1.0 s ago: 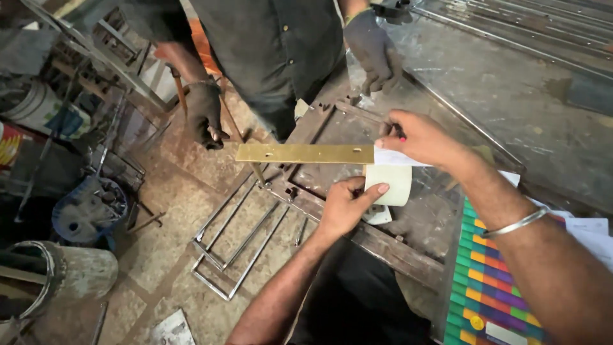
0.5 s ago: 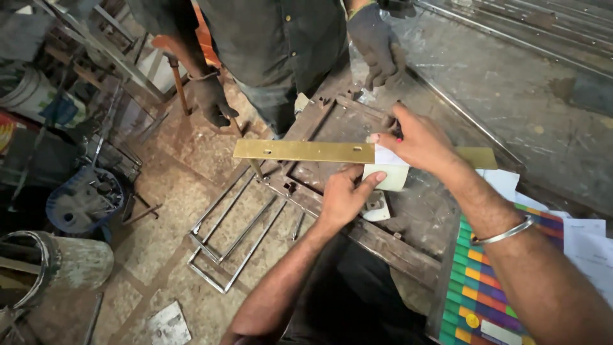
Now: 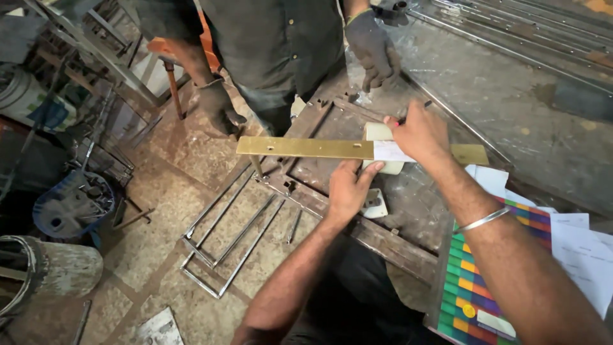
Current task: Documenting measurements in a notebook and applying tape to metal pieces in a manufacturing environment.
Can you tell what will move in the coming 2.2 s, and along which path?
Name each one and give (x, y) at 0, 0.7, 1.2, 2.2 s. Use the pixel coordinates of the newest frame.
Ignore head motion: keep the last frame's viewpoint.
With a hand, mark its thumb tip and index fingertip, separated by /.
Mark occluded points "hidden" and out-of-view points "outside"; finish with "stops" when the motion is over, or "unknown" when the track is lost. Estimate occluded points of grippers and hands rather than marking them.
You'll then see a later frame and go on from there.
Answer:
roll of masking tape: (383, 149) (385, 136) (385, 136) (386, 177)
red pen: (398, 122) (415, 116) (413, 114) (405, 141)
left hand: (380, 164)/(370, 156) (386, 167)/(376, 155) (381, 170)/(377, 158) (388, 175)/(374, 176)
right hand: (387, 118)/(410, 112) (391, 123)/(397, 112) (389, 125)/(392, 118) (386, 140)/(401, 133)

